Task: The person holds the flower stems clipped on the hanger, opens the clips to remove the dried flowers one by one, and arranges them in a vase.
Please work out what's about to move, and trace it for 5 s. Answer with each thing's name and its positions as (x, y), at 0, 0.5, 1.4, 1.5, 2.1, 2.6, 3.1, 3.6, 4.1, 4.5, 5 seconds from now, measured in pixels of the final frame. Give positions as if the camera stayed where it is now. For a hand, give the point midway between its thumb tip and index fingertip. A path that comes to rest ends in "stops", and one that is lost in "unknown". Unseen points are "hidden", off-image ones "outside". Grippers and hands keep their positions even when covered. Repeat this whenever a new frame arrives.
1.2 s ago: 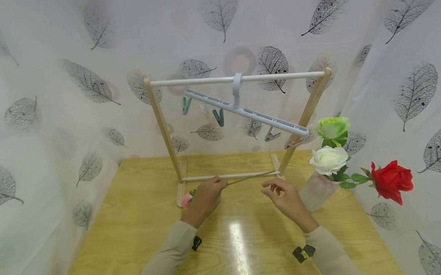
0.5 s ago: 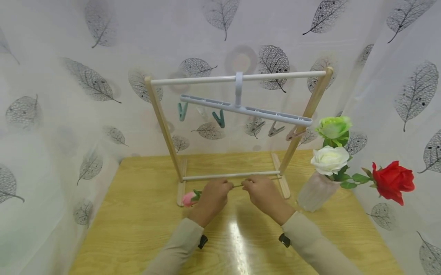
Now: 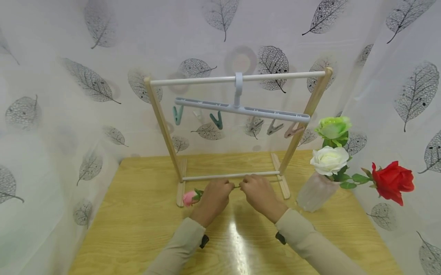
pink rose: (194, 197) (196, 190) (204, 169) (206, 166) (230, 146) (284, 120) (367, 98) (401, 99) (407, 110) (393, 119) (368, 130)
left hand: (229, 189) (231, 188) (242, 195) (243, 201) (224, 209) (211, 210) (205, 209) stops
right hand: (242, 188) (250, 189) (252, 179) (255, 177) (275, 170) (314, 165) (353, 156) (361, 151) (357, 154) (350, 159) (352, 160)

